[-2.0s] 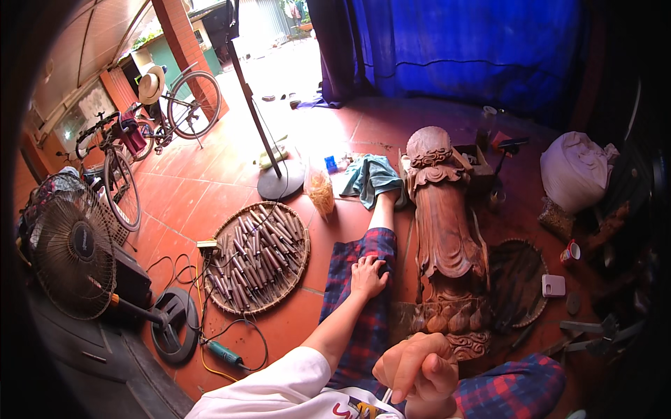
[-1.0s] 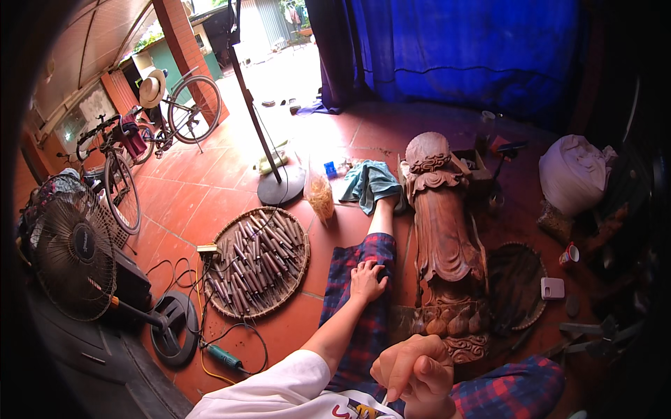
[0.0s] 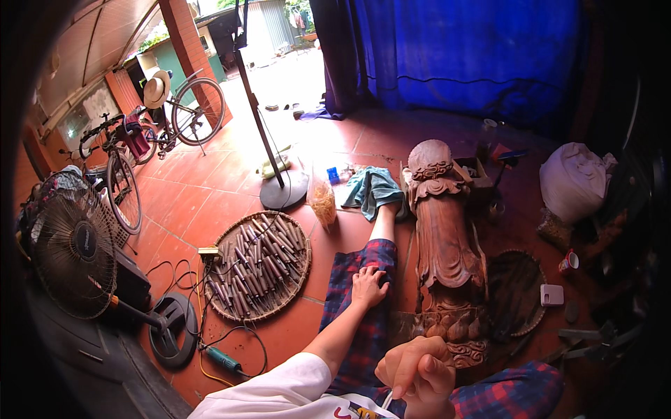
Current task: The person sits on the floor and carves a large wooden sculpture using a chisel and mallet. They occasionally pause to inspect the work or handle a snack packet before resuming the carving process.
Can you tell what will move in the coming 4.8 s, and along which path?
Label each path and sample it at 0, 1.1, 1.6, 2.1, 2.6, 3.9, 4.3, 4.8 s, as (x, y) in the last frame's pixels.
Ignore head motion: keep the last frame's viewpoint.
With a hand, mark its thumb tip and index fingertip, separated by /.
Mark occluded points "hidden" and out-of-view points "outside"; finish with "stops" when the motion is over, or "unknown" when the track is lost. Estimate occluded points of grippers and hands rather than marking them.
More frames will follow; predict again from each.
right hand: (433, 357)/(391, 393) (430, 357)/(388, 391) (427, 356)/(388, 391) (428, 352)/(389, 388) (419, 354)/(385, 388) (420, 355)/(382, 389) (421, 353)/(385, 386) (424, 354)/(380, 380)

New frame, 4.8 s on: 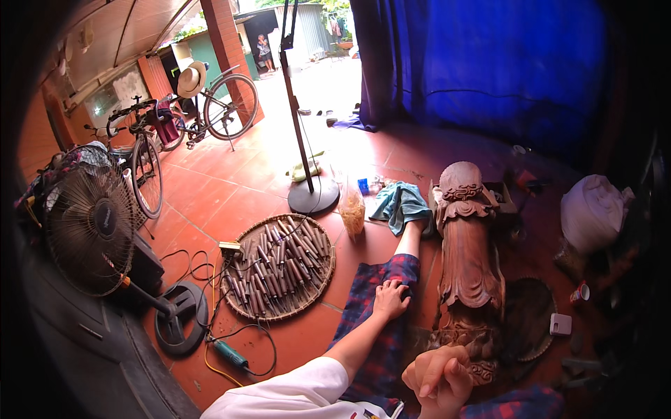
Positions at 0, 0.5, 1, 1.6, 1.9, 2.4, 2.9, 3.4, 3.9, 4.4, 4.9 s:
clear plastic snack bag: (351, 211) (351, 211) (351, 211) (351, 211) (351, 211) (351, 211) (355, 212) (355, 295) stops
left hand: (409, 299)/(406, 288) (408, 298)/(406, 287) (408, 299)/(405, 287) (408, 298)/(406, 287) (410, 298)/(406, 287) (356, 206)/(340, 191) (346, 210)/(342, 212) (342, 318)/(334, 316) (345, 307)/(351, 303) (351, 315)/(355, 307) (352, 311)/(354, 312)
right hand: (460, 361)/(414, 386) (458, 356)/(419, 390) (449, 348)/(420, 382) (447, 345)/(417, 381) (449, 344)/(420, 379) (454, 320)/(430, 352) (440, 304)/(420, 329) (376, 301)/(366, 313) (350, 312)/(357, 310) stops

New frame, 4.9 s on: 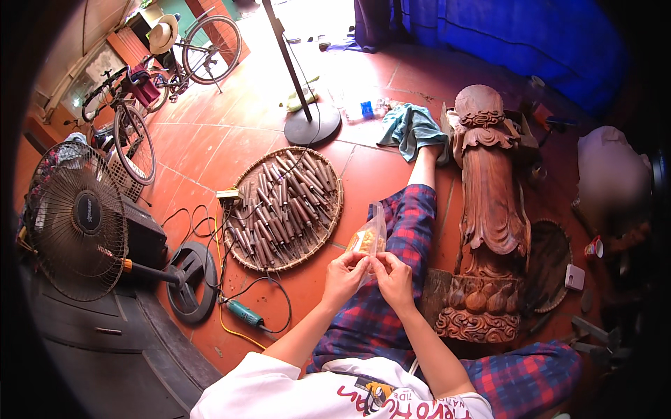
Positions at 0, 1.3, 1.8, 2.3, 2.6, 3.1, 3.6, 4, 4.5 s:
clear plastic snack bag: (367, 241) (374, 262) (368, 269) (381, 271) (395, 275) (380, 273) (364, 227) (370, 134) (357, 128)
yellow snack sticks: hidden hidden hidden hidden hidden hidden (416, 249) (449, 274) (473, 358)
left hand: (368, 257)/(370, 258) (352, 261)/(347, 261) (357, 265)/(350, 268) (352, 271)/(349, 258) (349, 268)/(345, 271) (344, 258)/(339, 261) (330, 187)/(332, 198) (335, 117)/(338, 125) (328, 111)/(333, 116)
right hand: (372, 258)/(372, 257) (402, 250)/(405, 258) (379, 265)/(377, 263) (346, 261)/(345, 256) (342, 259)/(344, 256) (353, 261)/(353, 257) (440, 268)/(447, 263) (464, 288)/(473, 281) (477, 352)/(486, 334)

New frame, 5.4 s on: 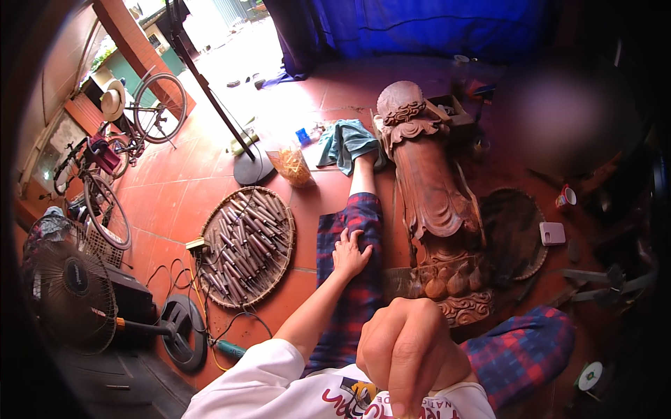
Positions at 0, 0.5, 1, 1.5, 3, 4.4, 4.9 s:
yellow snack sticks: hidden hidden (438, 394) (434, 393) (421, 373) (472, 382) (449, 397)
right hand: (416, 418)/(395, 407) outside/(430, 418) (445, 386)/(428, 367) (437, 384)/(425, 363) (430, 365)/(415, 346) (475, 367)/(447, 361) (457, 386)/(425, 381)

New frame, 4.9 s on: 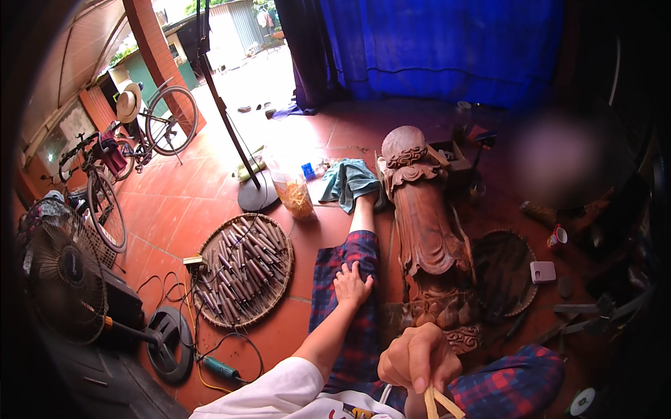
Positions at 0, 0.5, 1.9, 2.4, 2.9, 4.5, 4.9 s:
yellow snack sticks: (438, 402) (434, 405) (423, 409) (427, 409) (427, 409) hidden hidden
right hand: (445, 393)/(417, 387) (443, 397)/(413, 390) (431, 406)/(402, 396) (440, 403)/(409, 398) (441, 404)/(410, 398) outside (451, 396)/(403, 398)

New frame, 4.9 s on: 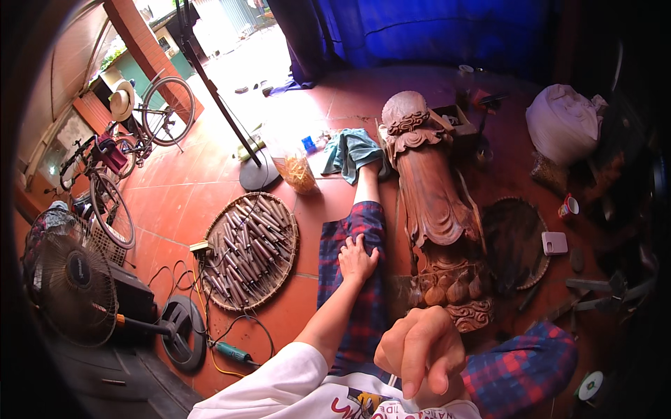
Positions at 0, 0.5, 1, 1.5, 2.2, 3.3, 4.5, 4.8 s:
left hand: (375, 250)/(359, 235) (376, 250)/(360, 234) (377, 250)/(360, 235) (376, 249)/(360, 237) (358, 240)/(377, 234) (376, 256)/(366, 234) (373, 251)/(364, 232) (372, 250)/(364, 232)
right hand: (454, 393)/(400, 393) (453, 360)/(400, 382) (380, 251)/(379, 252) (398, 254)/(397, 257) (384, 262)/(371, 246) (474, 262)/(495, 245) (456, 277)/(485, 262) (455, 277)/(483, 261)

